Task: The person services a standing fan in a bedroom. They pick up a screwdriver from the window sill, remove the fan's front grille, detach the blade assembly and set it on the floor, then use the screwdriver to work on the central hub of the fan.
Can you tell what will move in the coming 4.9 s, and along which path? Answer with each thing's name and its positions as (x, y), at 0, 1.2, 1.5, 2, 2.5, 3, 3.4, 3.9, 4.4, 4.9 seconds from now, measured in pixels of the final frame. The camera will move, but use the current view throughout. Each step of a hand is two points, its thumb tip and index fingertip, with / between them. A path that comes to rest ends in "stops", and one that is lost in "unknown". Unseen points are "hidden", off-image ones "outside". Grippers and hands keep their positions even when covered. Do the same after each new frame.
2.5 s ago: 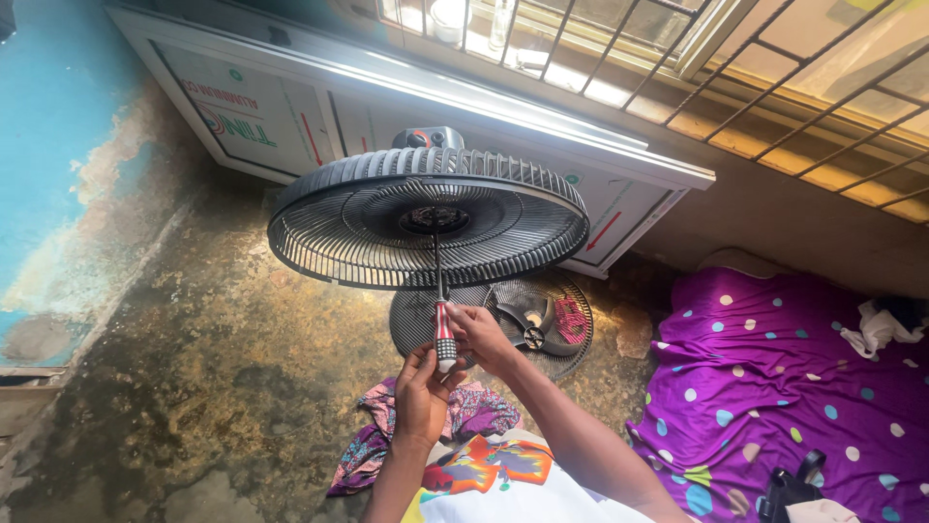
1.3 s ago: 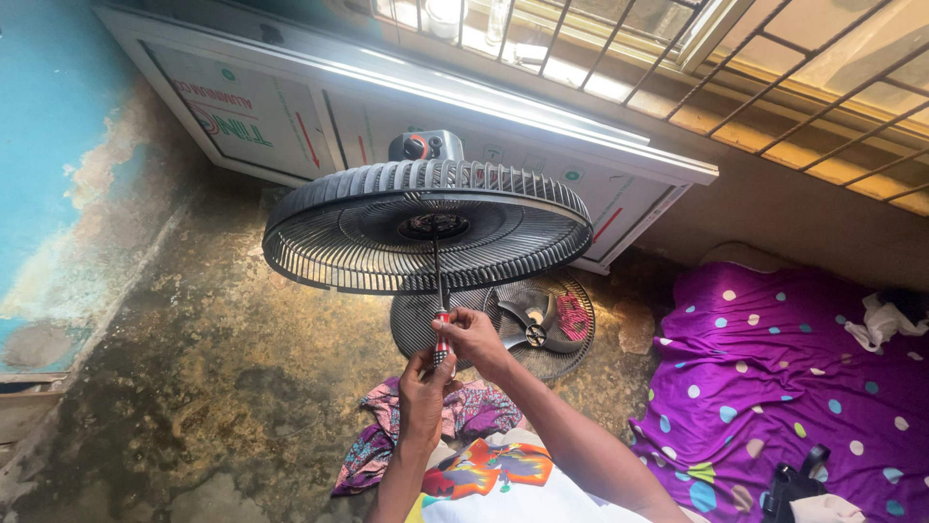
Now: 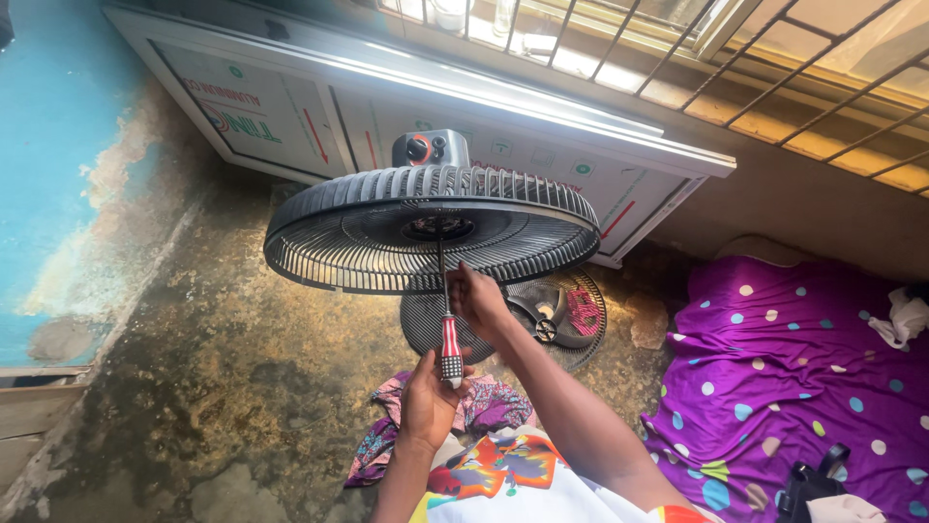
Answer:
screwdriver with red and white handle: (449, 323) (443, 323) (441, 328) (443, 352) (459, 324) (464, 307) (463, 305) (465, 304) (467, 305) (472, 301)
left hand: (430, 355)/(449, 347) (445, 340)/(448, 337) (435, 351)/(446, 344) (437, 379)/(448, 372) (453, 349)/(464, 345) (465, 328)/(471, 332) (465, 326)/(469, 331) (468, 328)/(474, 328) (469, 326)/(476, 328) (471, 325)/(484, 323)
right hand: (464, 263)/(451, 278) (452, 239)/(436, 241) (448, 239)/(435, 243) (466, 254)/(458, 258) (520, 296)/(511, 309) (533, 298)/(525, 311) stops

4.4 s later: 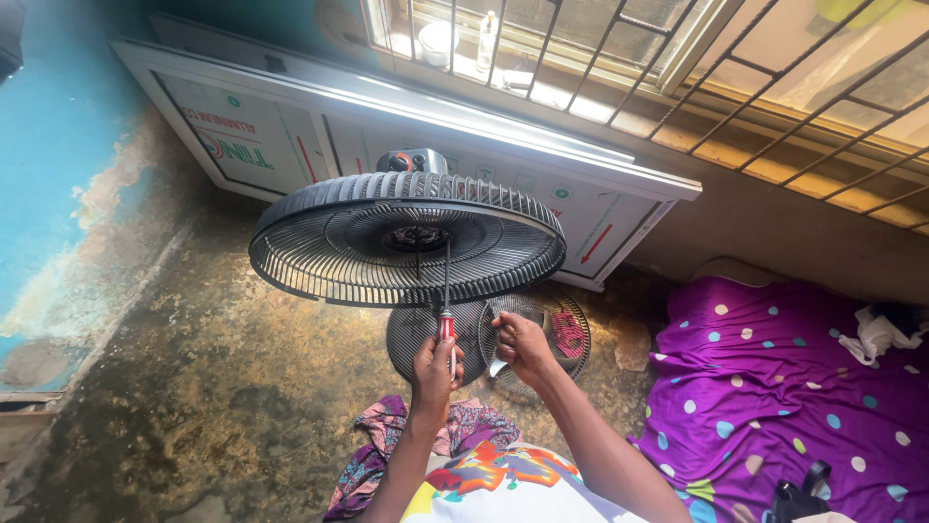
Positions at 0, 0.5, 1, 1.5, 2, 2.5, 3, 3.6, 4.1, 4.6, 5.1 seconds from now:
screwdriver with red and white handle: (447, 318) (452, 313) (465, 310) (468, 308) (461, 308) (461, 311) (469, 312) (467, 309) stops
left hand: (449, 338)/(456, 341) (450, 335)/(463, 334) (492, 334)/(473, 336) (460, 324)/(484, 320) (446, 324)/(485, 327) (481, 350)/(474, 352) (478, 351)/(471, 345) (484, 356)/(472, 347) (474, 352)/(467, 344) (466, 353)/(465, 348) (447, 346)/(458, 345)
right hand: (504, 314)/(497, 325) (506, 315)/(499, 326) (506, 313)/(498, 326) (507, 316)/(500, 329) (470, 307)/(472, 324) stops

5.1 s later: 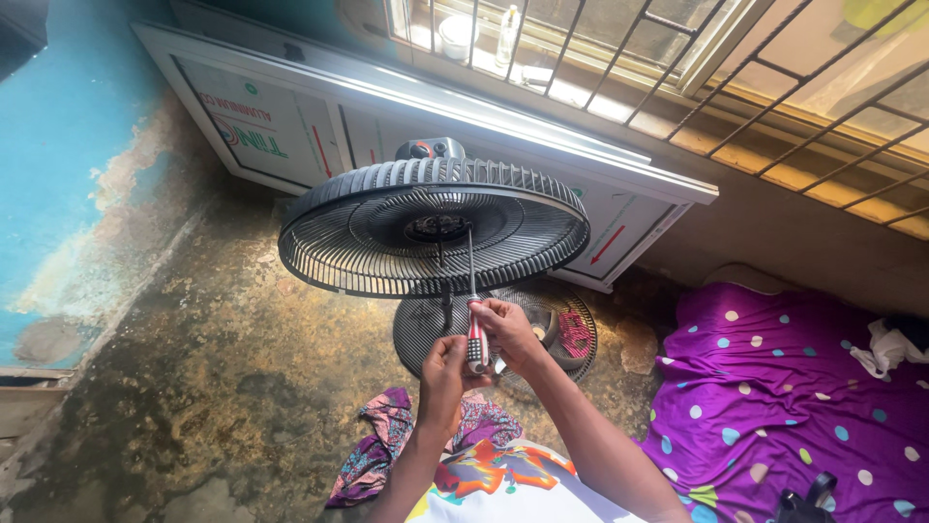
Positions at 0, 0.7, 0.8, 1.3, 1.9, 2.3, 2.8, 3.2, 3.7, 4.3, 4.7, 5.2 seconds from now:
left hand: (459, 339)/(470, 339) (480, 347)/(472, 341) (470, 346)/(473, 340) (472, 347)/(477, 336) (467, 344)/(477, 337) (469, 352)/(477, 340) (463, 349)/(474, 338) (473, 349)/(469, 338) (468, 343)/(465, 332) (458, 339)/(466, 331) stops
right hand: (477, 304)/(477, 316) (479, 302)/(477, 314) (485, 304)/(475, 320) (490, 302)/(475, 317) (482, 304)/(473, 313) (487, 304)/(475, 319) (486, 301)/(481, 316) (485, 301)/(477, 313) (486, 289)/(477, 303) (487, 240)/(466, 235) stops

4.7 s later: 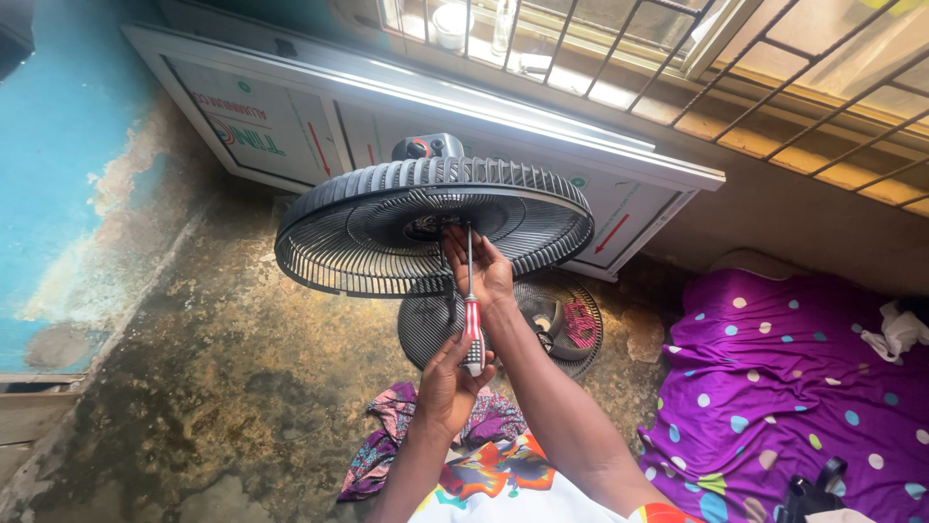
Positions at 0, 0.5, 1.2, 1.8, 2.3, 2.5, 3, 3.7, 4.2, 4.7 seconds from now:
screwdriver with red and white handle: (470, 302) (469, 304) (459, 312) (451, 339) (438, 346) (437, 346) (427, 345) (428, 334) (420, 321) (432, 295)
left hand: (464, 334)/(473, 330) (463, 338)/(463, 330) (462, 349)/(458, 345) (452, 380)/(448, 368) (440, 388)/(437, 375) (439, 388)/(435, 376) (430, 386)/(425, 375) (431, 375)/(427, 362) (429, 354)/(436, 356) (442, 329)/(447, 335)
right hand: (484, 234)/(466, 225) (487, 233)/(470, 225) (488, 231)/(471, 228) (477, 220)/(470, 221) (480, 212)/(475, 213) (480, 213)/(475, 214) (479, 211)/(477, 214) (496, 277)/(488, 276) (492, 290)/(480, 301) (440, 246)/(440, 262)

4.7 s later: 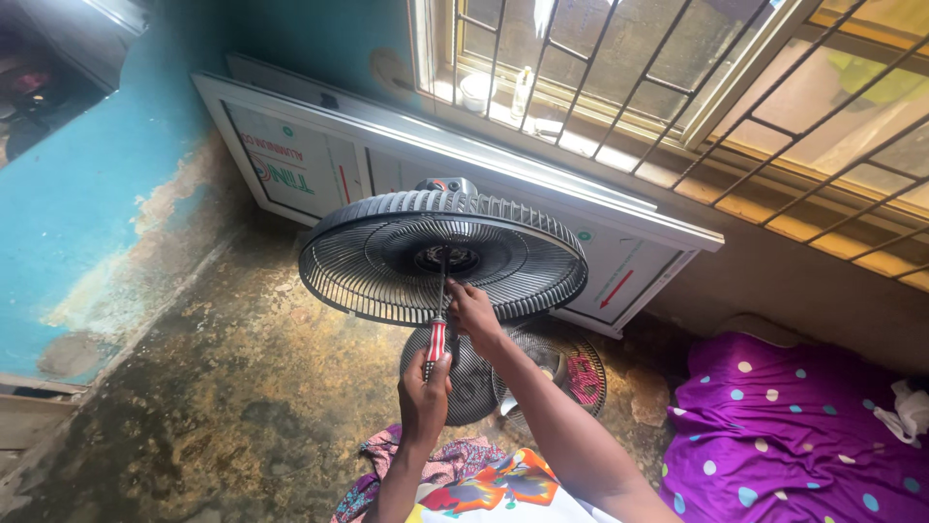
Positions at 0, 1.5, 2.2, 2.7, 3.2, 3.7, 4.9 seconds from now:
left hand: (445, 355)/(449, 362) (454, 338)/(456, 346) (442, 338)/(428, 333) (434, 345)/(445, 343) (424, 341)/(431, 336) (445, 347)/(420, 337) (425, 337)/(430, 328)

